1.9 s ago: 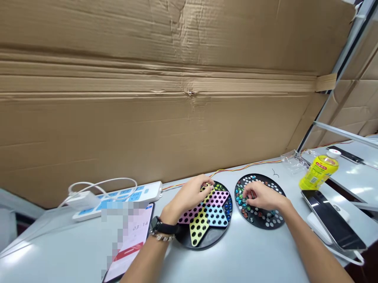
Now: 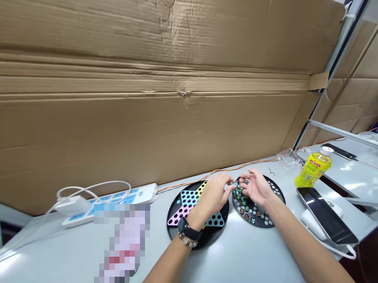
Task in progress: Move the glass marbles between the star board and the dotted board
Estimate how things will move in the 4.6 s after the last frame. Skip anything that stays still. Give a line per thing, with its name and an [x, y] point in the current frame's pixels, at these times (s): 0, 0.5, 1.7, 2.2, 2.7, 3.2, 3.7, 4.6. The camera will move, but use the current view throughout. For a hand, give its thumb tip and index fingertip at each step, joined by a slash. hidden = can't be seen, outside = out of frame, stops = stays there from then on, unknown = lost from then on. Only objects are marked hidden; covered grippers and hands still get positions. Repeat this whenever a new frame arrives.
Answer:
handful of light blue glass marbles: [246, 182] [245, 183] [257, 175] [271, 172] [264, 175] [257, 178] [249, 182] [203, 232]
left hand: [235, 186]/[235, 185] [233, 184]/[236, 182] [245, 188]/[250, 187] [274, 207]/[272, 209] [250, 179]/[253, 180] [227, 166]/[230, 170] [226, 167]/[228, 172] [199, 200]/[200, 207]
right hand: [246, 169]/[243, 175] [242, 171]/[241, 177] [253, 164]/[254, 170] [270, 160]/[269, 162] [243, 168]/[246, 178] [248, 178]/[251, 177] [245, 170]/[245, 175] [206, 235]/[203, 238]

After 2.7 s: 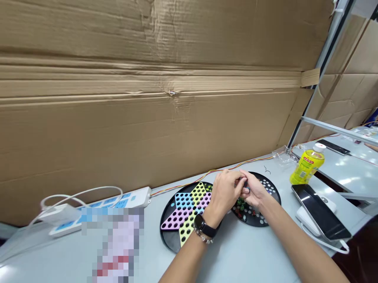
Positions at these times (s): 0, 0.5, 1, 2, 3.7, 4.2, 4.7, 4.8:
handful of light blue glass marbles: [258, 174] [251, 178] [243, 182] [198, 235] [206, 237] stops
left hand: [244, 179]/[247, 180] [219, 167]/[223, 171] [218, 168]/[221, 173] [192, 203]/[194, 210] [190, 278]/[211, 261] [175, 246]/[190, 243] [170, 233]/[184, 234] [171, 230]/[183, 233]
right hand: [237, 168]/[240, 178] [244, 177]/[247, 176] [239, 169]/[239, 175] [200, 238]/[197, 241] unknown

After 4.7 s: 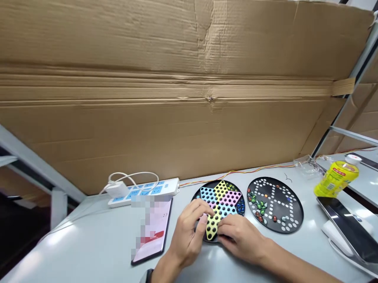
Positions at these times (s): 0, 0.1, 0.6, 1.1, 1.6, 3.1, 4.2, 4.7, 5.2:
left hand: [205, 215]/[213, 219] [205, 213]/[212, 218] [215, 210]/[221, 216] [221, 208]/[225, 215] [221, 215]/[225, 220] [259, 192]/[264, 191] [249, 192]/[250, 195] [216, 180]/[219, 179] [246, 194]/[246, 196]
right hand: [219, 238]/[218, 242] [218, 247]/[219, 246] [221, 248]/[218, 240] [220, 243]/[219, 240] [276, 205]/[269, 201] [256, 185]/[256, 190] [247, 188]/[245, 186] [247, 183]/[249, 183] [241, 190]/[238, 188]

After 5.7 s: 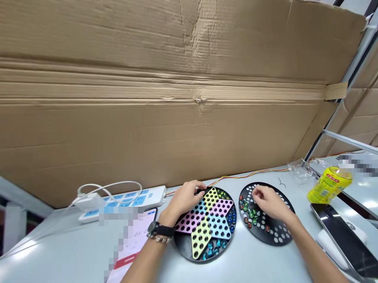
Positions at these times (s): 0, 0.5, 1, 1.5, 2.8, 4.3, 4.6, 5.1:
clear glass marble: hidden hidden hidden hidden hidden [236, 199] [203, 186] hidden
left hand: [203, 190]/[206, 189] [219, 191]/[222, 191] [234, 200]/[236, 200] [204, 187]/[206, 186] [222, 192]/[225, 190] [236, 201]/[237, 200] [205, 188]/[207, 187] [208, 184]/[211, 180]
right hand: [255, 198]/[255, 201] [251, 201]/[253, 205] [237, 200]/[234, 206] [247, 192]/[246, 198] [237, 199]/[241, 201] [238, 196]/[236, 206] [239, 196]/[237, 195] [243, 208]/[240, 205]

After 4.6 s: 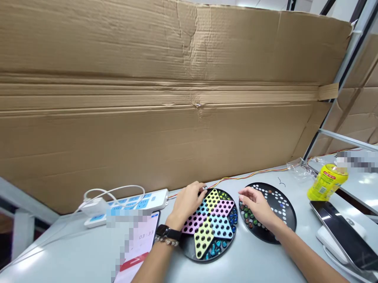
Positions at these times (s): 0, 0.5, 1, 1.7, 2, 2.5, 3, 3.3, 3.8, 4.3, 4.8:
handful of red glass marbles: hidden hidden hidden hidden hidden hidden hidden [262, 199] [261, 199] [255, 199] [252, 198]
left hand: [206, 189]/[208, 189] [209, 185]/[212, 182] [220, 192]/[223, 190] [233, 198]/[235, 197] [205, 190]/[208, 188] [205, 192]/[208, 192] [203, 194]/[205, 196] [203, 193]/[207, 195] [251, 226]/[249, 225] [254, 223]/[251, 224] [213, 219]/[214, 220]
right hand: [239, 196]/[238, 195] [244, 207]/[241, 205] [243, 205]/[239, 206] [239, 196]/[242, 198] [247, 186]/[246, 194] [252, 182]/[252, 189] [255, 193]/[255, 197] [263, 201]/[263, 202] [260, 202]/[259, 204] [253, 197]/[254, 200] [251, 199]/[252, 201]

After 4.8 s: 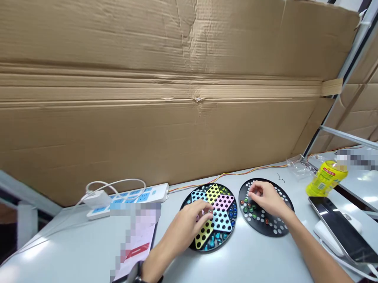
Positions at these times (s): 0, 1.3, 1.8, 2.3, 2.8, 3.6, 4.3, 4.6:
handful of red glass marbles: [252, 193] [186, 234] stops
green glass marble: hidden [184, 240] [184, 240] [184, 240] [184, 240] [179, 232] [175, 224] hidden
left hand: [213, 213]/[213, 215] [182, 225]/[187, 226] [184, 225]/[188, 227] [184, 225]/[188, 228] [183, 225]/[188, 228] [184, 237]/[182, 243] [181, 225]/[178, 229] [185, 225]/[183, 235]
right hand: [251, 194]/[251, 197] [202, 242]/[203, 241] [270, 223]/[268, 226] [252, 205]/[250, 209] [245, 205]/[246, 209] [189, 245]/[192, 242] [230, 205]/[225, 203] [244, 203]/[239, 207]

